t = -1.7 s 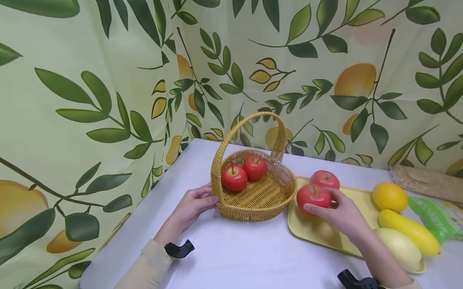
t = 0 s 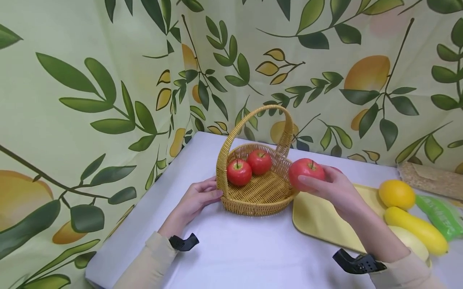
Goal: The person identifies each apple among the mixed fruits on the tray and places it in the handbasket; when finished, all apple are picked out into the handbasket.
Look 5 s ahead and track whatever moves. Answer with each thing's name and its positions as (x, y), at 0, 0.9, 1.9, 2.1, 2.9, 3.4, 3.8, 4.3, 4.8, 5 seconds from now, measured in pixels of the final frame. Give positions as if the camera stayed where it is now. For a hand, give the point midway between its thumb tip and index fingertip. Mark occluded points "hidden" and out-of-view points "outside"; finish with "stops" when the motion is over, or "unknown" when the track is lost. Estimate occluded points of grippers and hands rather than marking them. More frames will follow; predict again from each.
red apple: (306, 175) (293, 174) (280, 176) (278, 178) (273, 182) (271, 183) (267, 186) (264, 187) (262, 189) (260, 191)
right hand: (310, 171) (297, 170) (281, 173) (277, 175) (273, 179) (270, 180) (266, 182) (263, 184) (261, 187) (259, 188)

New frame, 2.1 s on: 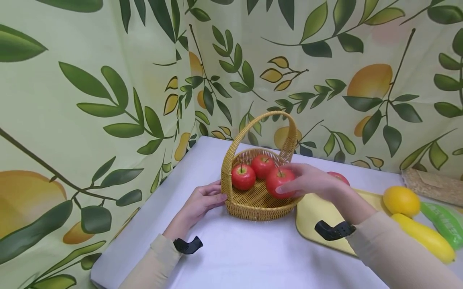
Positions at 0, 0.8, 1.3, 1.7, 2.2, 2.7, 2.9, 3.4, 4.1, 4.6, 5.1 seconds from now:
red apple: (281, 182) (277, 186) (275, 188) (271, 190) (268, 191) (265, 194) (264, 195) (260, 196) stops
right hand: (281, 179) (276, 183) (273, 184) (270, 186) (267, 188) (265, 191) (263, 192) (259, 194) (258, 192) (264, 190) (270, 191)

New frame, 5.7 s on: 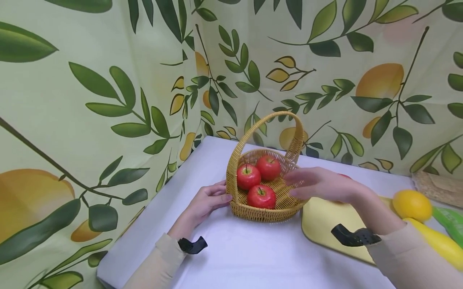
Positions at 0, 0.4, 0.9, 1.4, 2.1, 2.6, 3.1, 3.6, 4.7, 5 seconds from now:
red apple: (344, 177) (344, 177) (344, 177) (344, 177) (344, 177) (344, 177) (346, 189) (347, 192) (349, 196) (348, 196)
right hand: (292, 188) (308, 193) (318, 191) (336, 181) (352, 182) (351, 182) (350, 182) (351, 186) (347, 191) (345, 193)

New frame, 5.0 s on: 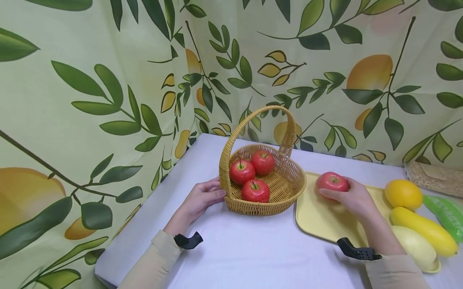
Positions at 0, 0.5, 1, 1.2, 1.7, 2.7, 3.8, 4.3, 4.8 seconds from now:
red apple: (332, 186) (329, 189) (328, 187) (329, 185) (327, 178) (319, 171) (305, 170) (296, 170) (288, 174)
right hand: (338, 185) (335, 186) (334, 183) (334, 181) (331, 174) (323, 167) (308, 165) (299, 166) (289, 171)

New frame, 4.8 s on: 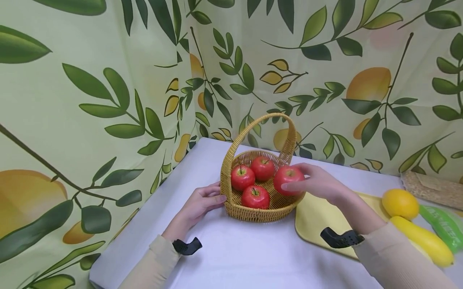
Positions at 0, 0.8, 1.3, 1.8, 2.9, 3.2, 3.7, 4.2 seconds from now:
red apple: (289, 181) (280, 181) (279, 182) (280, 185) stops
right hand: (290, 178) (279, 178) (278, 179) (279, 184) (277, 190) (277, 188) (277, 186) (281, 182)

